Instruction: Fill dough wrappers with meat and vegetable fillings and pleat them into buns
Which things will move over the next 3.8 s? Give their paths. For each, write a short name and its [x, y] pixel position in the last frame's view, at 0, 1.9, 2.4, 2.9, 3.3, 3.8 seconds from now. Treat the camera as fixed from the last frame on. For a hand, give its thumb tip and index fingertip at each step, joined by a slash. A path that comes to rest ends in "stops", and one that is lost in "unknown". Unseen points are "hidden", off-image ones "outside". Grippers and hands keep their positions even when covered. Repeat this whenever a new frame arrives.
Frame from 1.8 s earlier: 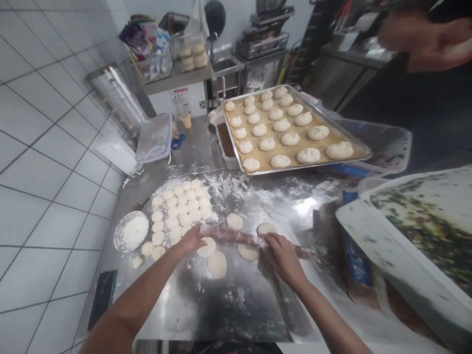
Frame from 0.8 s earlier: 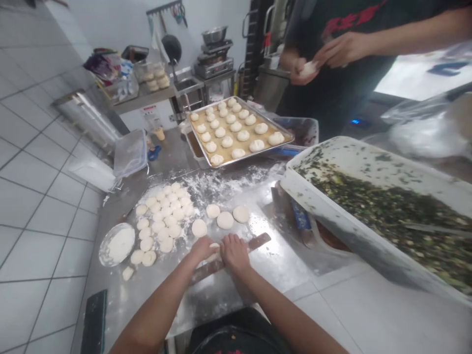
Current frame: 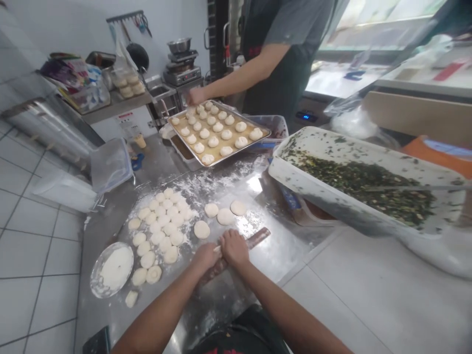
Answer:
wooden rolling pin: [235, 256] [236, 274] [233, 275] [231, 275] [233, 278] [240, 277]
round dough wrapper: [218, 251] [248, 197] stops
round dough wrapper: [201, 229] [201, 229] [201, 229] [201, 229] [204, 231] [216, 253]
left hand: [220, 253]/[217, 253] [218, 207]/[215, 202] unknown
right hand: [228, 243]/[229, 244] [235, 268]/[231, 267] unknown

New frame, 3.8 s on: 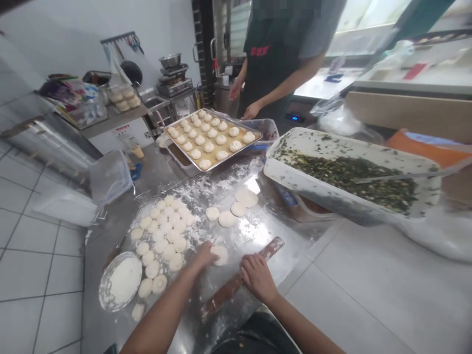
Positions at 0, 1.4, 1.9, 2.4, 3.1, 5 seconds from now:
wooden rolling pin: [244, 276] [241, 281] [230, 255] [245, 275] [244, 272] [230, 271]
round dough wrapper: [219, 255] [214, 265] [216, 264] [218, 263] [254, 196] [254, 196]
round dough wrapper: [227, 218] [227, 218] [227, 218] [227, 218] [225, 247] [213, 265]
left hand: [218, 246]/[214, 246] [215, 258]/[212, 258] unknown
right hand: [241, 265]/[240, 264] [228, 254]/[230, 257] [225, 252]/[227, 253] [236, 269]/[234, 267] [245, 258]/[243, 256] [227, 254]/[228, 255]

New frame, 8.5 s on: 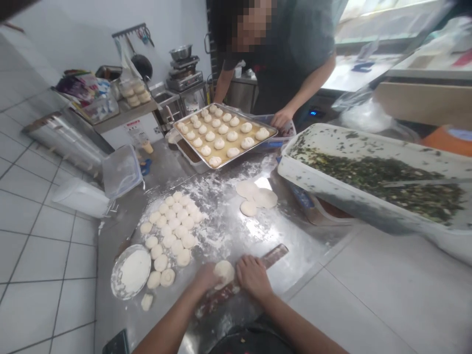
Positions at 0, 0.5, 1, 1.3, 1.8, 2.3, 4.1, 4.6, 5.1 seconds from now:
wooden rolling pin: [243, 279] [253, 271] [270, 272] [269, 273] [240, 261] [235, 254] [240, 272] [232, 259] [258, 273]
round dough wrapper: [223, 272] [233, 225] [239, 191] stops
round dough wrapper: [249, 208] [249, 208] [249, 208] [254, 226] [221, 253] [225, 249] hidden hidden [224, 257]
right hand: [237, 264]/[238, 266] [243, 265]/[242, 262] [255, 277]/[253, 275] [256, 279]/[254, 274] [238, 245]/[238, 242] [230, 235]/[232, 236] [232, 256]/[234, 258] [230, 251]/[231, 253] [246, 272]/[243, 273]

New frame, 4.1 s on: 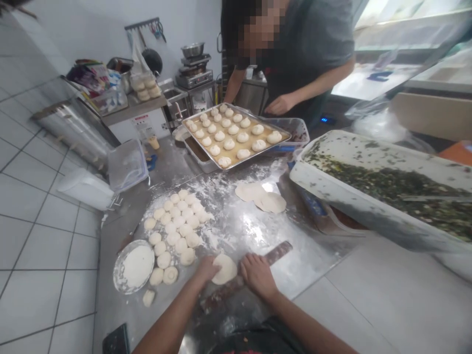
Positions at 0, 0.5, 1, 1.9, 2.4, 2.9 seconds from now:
wooden rolling pin: [247, 276] [239, 263] [266, 279] [258, 280] [253, 284] [253, 284]
round dough wrapper: hidden hidden [231, 260] [254, 206] stops
small dough piece: hidden hidden hidden [208, 219] [228, 240] [237, 239]
right hand: [239, 259]/[240, 262] [237, 254]/[237, 256] [253, 277]/[249, 277] stops

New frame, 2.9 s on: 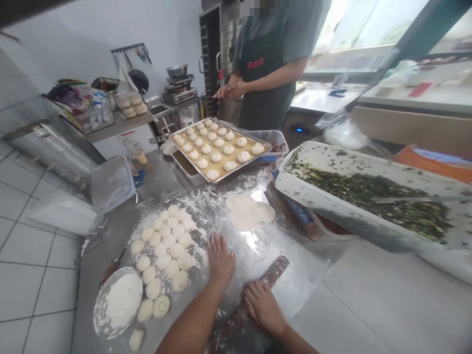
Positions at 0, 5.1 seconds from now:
wooden rolling pin: [249, 305] [260, 305]
left hand: [230, 251]/[222, 235] [235, 247]/[233, 246]
right hand: [248, 298]/[245, 300] [265, 293]/[258, 277]

